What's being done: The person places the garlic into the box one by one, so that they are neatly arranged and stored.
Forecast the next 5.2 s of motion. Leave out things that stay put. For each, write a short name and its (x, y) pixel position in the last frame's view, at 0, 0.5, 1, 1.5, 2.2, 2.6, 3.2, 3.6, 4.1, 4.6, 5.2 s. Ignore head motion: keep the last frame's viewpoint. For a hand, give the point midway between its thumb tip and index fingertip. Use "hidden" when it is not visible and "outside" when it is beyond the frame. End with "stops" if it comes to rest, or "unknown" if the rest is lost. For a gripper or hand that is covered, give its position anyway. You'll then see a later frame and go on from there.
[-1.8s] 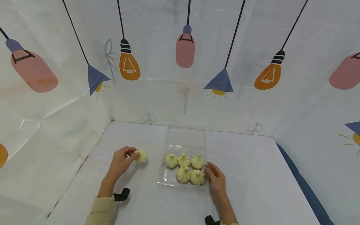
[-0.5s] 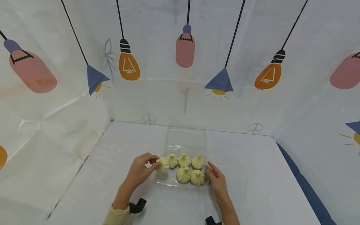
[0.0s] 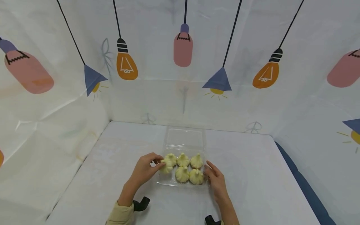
white garlic bulb: (167, 167) (171, 170) (171, 173) (170, 175) (172, 178) (173, 178) (173, 179) (173, 173) stops
left hand: (164, 165) (167, 168) (168, 170) (169, 170) (169, 171) (169, 171) (169, 171) (167, 168) (161, 151) (160, 132) (164, 133)
right hand: (208, 167) (208, 167) (208, 167) (208, 167) (208, 167) (208, 167) (208, 167) (211, 165) (217, 146) (212, 133) (208, 135)

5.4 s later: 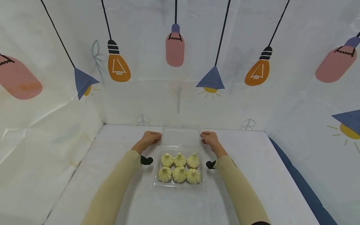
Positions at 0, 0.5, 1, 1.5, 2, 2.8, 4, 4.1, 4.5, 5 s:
clear plastic clamshell box: (179, 162) (179, 161) (179, 152) (180, 149) (180, 151) (179, 154) (180, 157) stops
left hand: (161, 136) (161, 133) (160, 126) (158, 126) (157, 132) (154, 142) (157, 160) (157, 161) (157, 164) (156, 164)
right hand: (202, 135) (203, 133) (204, 123) (205, 123) (205, 132) (208, 141) (202, 161) (202, 162) (203, 165) (202, 167)

